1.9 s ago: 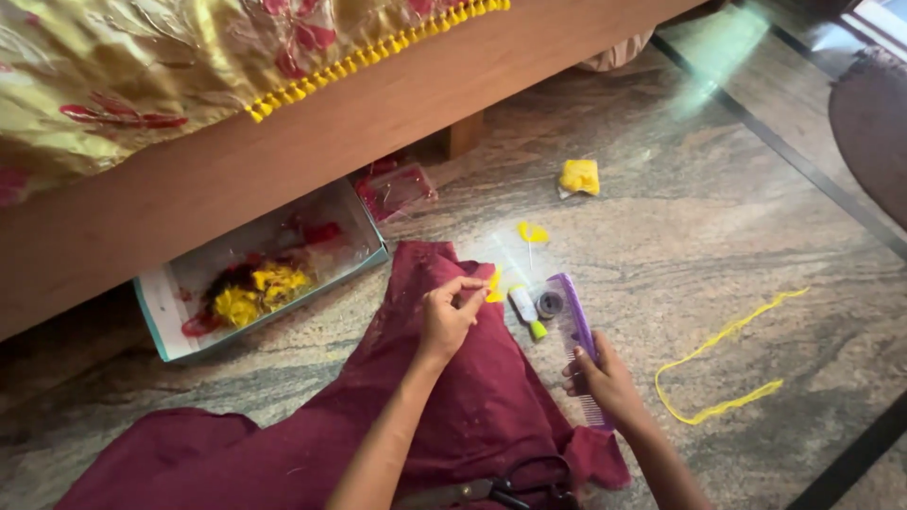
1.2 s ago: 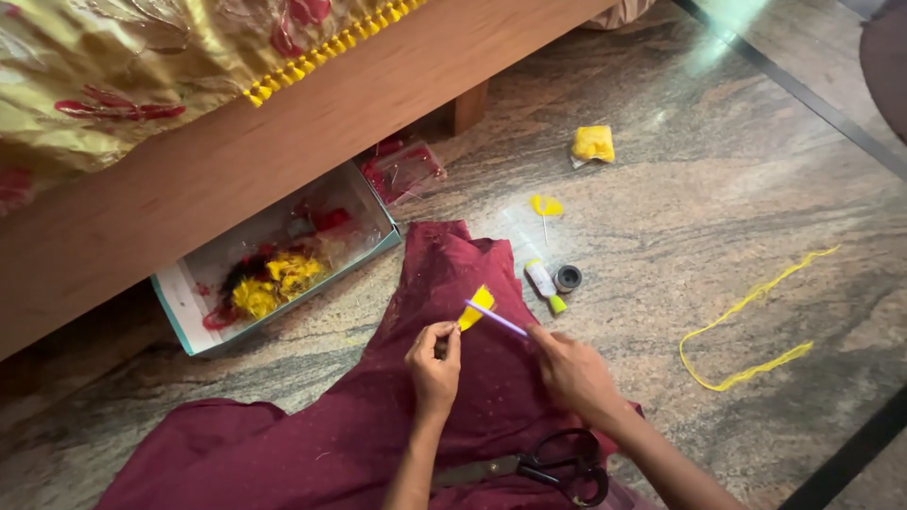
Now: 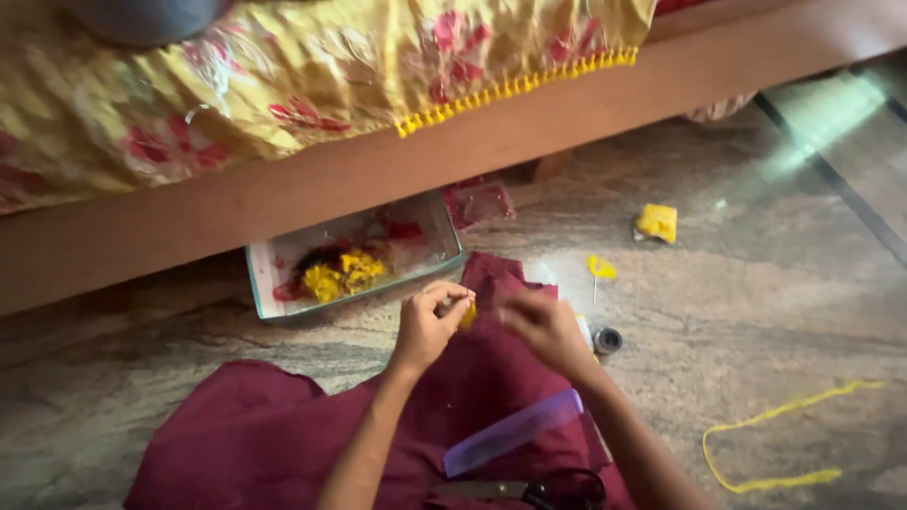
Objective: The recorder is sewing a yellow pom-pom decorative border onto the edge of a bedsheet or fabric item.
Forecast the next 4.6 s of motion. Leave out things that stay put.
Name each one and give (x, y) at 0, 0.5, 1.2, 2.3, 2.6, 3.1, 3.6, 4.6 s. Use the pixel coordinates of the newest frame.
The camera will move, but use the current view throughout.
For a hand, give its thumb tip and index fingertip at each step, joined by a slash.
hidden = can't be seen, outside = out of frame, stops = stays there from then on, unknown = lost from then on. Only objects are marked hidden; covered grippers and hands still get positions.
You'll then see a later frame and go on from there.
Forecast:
yellow thread tassel: (468, 313) (457, 237) (414, 208) (410, 197) (411, 196) (399, 178) (406, 180) (400, 153)
yellow floral fabric with tassel border: (305, 85) (305, 85) (291, 78) (294, 74) (295, 74) (299, 75) (290, 69) (296, 67)
left hand: (465, 300)/(466, 296) (397, 179)/(388, 168) (375, 148)/(368, 146) (376, 144)/(369, 136) (377, 144)/(368, 137) (385, 151)/(373, 148) (399, 148)/(393, 122) (383, 142)/(399, 126)
right hand: (502, 328)/(500, 314) (459, 185)/(452, 181) (404, 174)/(399, 172) (399, 165)/(395, 165) (399, 163)/(395, 163) (400, 137)/(394, 134) (392, 153)/(397, 134) (390, 81)/(388, 75)

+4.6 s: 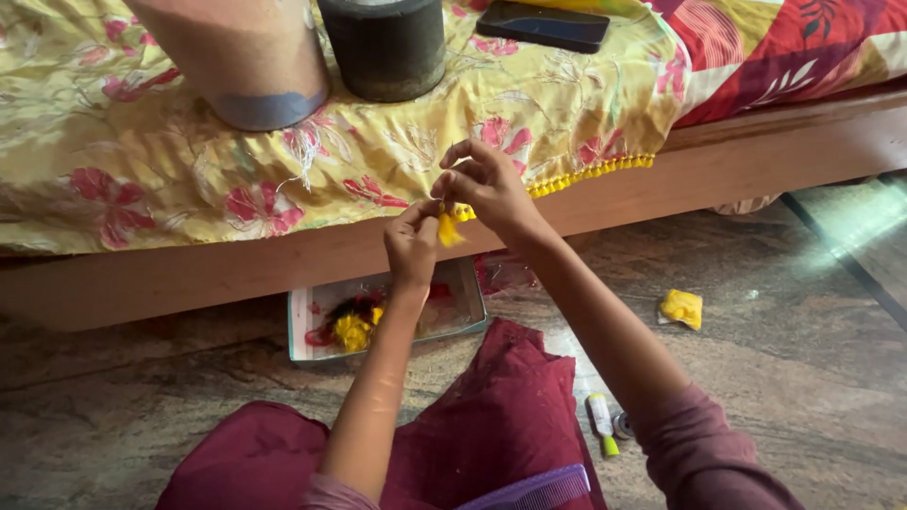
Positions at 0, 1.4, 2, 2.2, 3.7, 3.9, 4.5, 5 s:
purple comb: (527, 490) (527, 490) (527, 490) (527, 490) (550, 288) (539, 218) (533, 234) (555, 249)
yellow thread tassel: (448, 229) (451, 234) hidden hidden (460, 239) (461, 244) (457, 234) (463, 232)
yellow floral fabric with tassel border: (357, 142) (365, 147) (369, 148) (371, 146) (386, 148) stops
left hand: (432, 217)/(447, 204) (443, 223)/(427, 231) (444, 223)/(428, 236) (439, 234)/(430, 222) (452, 219)/(462, 222) (450, 218)/(459, 221) (452, 217)/(460, 217) (459, 217)/(465, 221)
right hand: (448, 172)/(446, 166) (468, 301)/(446, 293) (451, 219)/(448, 223) (457, 221)/(450, 224) (535, 298)/(520, 294) (522, 235)/(499, 228) (524, 238)/(503, 230) (521, 231)/(504, 229)

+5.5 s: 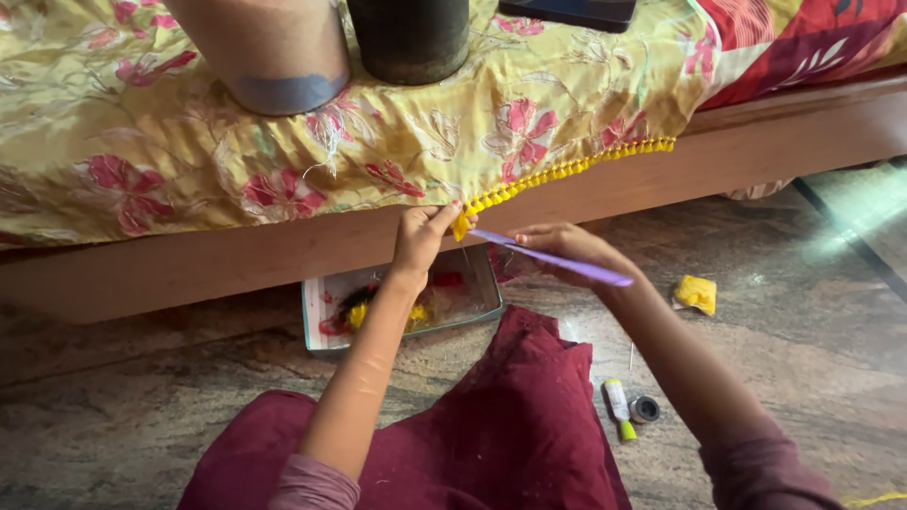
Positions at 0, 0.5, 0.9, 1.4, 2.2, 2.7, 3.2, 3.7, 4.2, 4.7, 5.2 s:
purple comb: (553, 259) (502, 450) stops
yellow thread tassel: (461, 224) (458, 205) (459, 204) (461, 202) (461, 208) (465, 208) (466, 204) (468, 200) (463, 198) (459, 198) (459, 205)
thin white thread strand: (315, 167) (315, 167) (315, 167) (315, 167) (315, 167) (292, 160) hidden hidden hidden hidden (436, 446)
yellow floral fabric with tassel border: (380, 127) (374, 114) (382, 116) (378, 116) (378, 115) (369, 104) (336, 125) (374, 113) (379, 115) (375, 116) (374, 127)
right hand: (520, 249)/(506, 247) (503, 327)/(492, 319) (459, 197)/(450, 204) (461, 211)/(448, 218) (490, 218)/(494, 197) (305, 143)/(294, 128) (338, 130)/(334, 122) (411, 273)/(395, 249) unknown

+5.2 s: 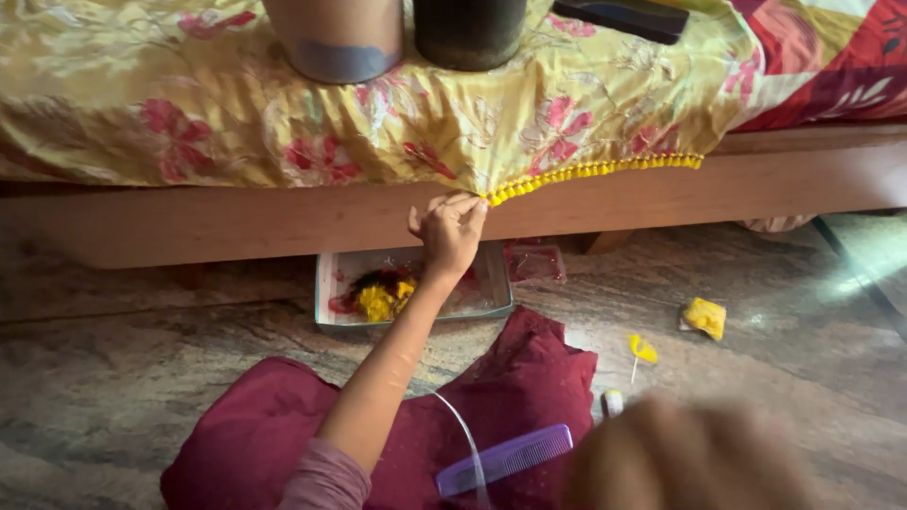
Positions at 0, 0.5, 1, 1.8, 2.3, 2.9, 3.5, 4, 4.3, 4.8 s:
thin white thread strand: (468, 432) (543, 407) (618, 382) hidden hidden hidden hidden hidden hidden hidden
right hand: (750, 482)/(738, 494) (626, 434)/(601, 464) (637, 335)/(623, 334) (534, 216)/(529, 217) (505, 201)/(496, 198) (507, 198)/(499, 199) (441, 176)/(453, 182) (460, 180)/(457, 173) (490, 205)/(484, 195) (508, 213)/(499, 206)

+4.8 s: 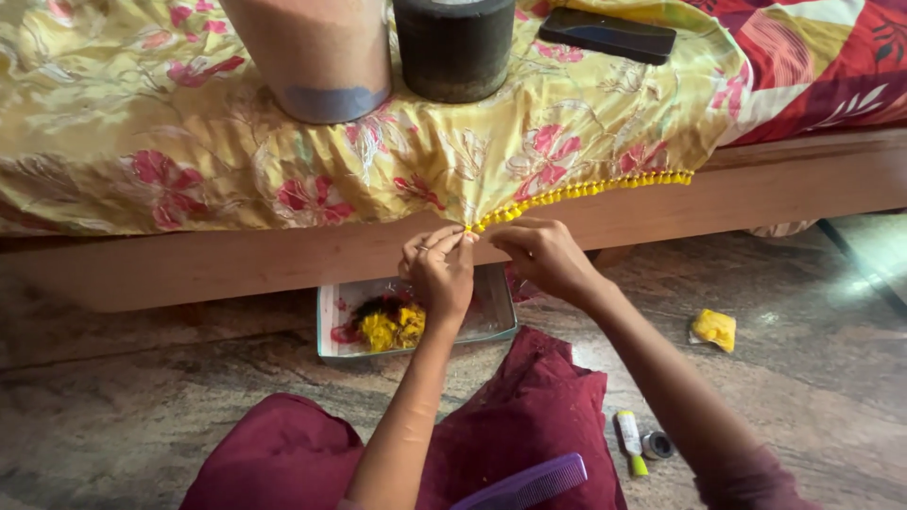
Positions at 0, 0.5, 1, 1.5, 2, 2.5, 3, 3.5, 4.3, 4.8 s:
left hand: (468, 237)/(468, 235) (467, 235)/(466, 235) (468, 237)/(466, 233) (467, 236)/(469, 234) (464, 234)/(460, 230) (465, 233)/(465, 228) (465, 229)/(463, 231) (468, 230)/(468, 227) (487, 220)/(472, 220) (481, 220)/(484, 227)
right hand: (500, 240)/(490, 234) (474, 225)/(474, 228) (484, 234)/(479, 220) (511, 243)/(500, 237) (441, 212)/(451, 215) (473, 233)/(473, 228) (451, 209)/(446, 214) (484, 222)/(478, 215) (493, 224)/(486, 217) (504, 201)/(506, 205)

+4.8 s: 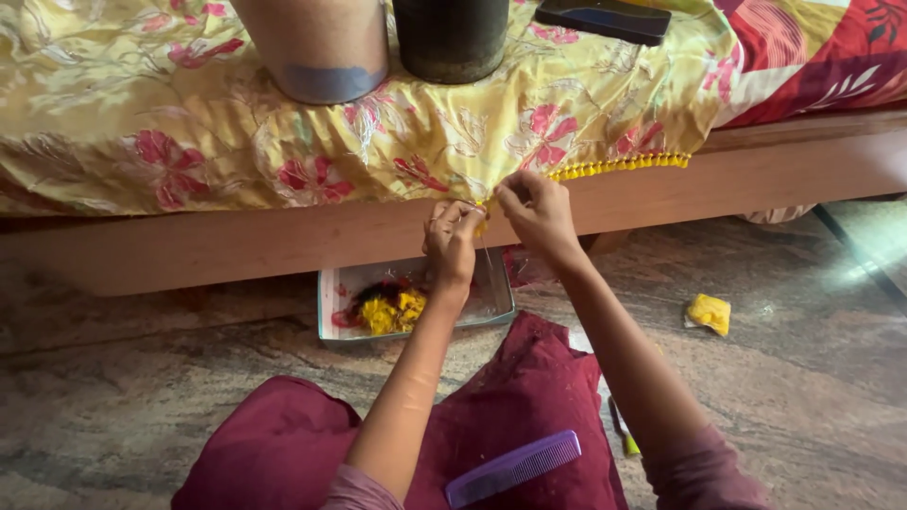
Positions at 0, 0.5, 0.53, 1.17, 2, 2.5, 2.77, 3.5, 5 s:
yellow thread tassel: (480, 222) (483, 210) (481, 207) (484, 213) (489, 223) (487, 204) (485, 219) (493, 218) (499, 206)
thin white thread strand: (489, 262) hidden hidden hidden hidden hidden (490, 246) hidden (495, 195)
left hand: (478, 210)/(481, 217) (481, 213)/(479, 217) (480, 214)/(479, 216) (488, 215)/(492, 198) (481, 204)/(473, 201) (476, 200)/(479, 206) (470, 204)/(474, 206) (488, 200)/(485, 191) (480, 194)/(477, 194)
right hand: (500, 191)/(503, 195) (492, 202)/(487, 205) (492, 205)/(486, 206) (494, 202)/(488, 201) (490, 209)/(490, 200) (483, 213)/(495, 201) (495, 212)/(495, 215) (504, 196)/(505, 192) (514, 195)/(516, 193)

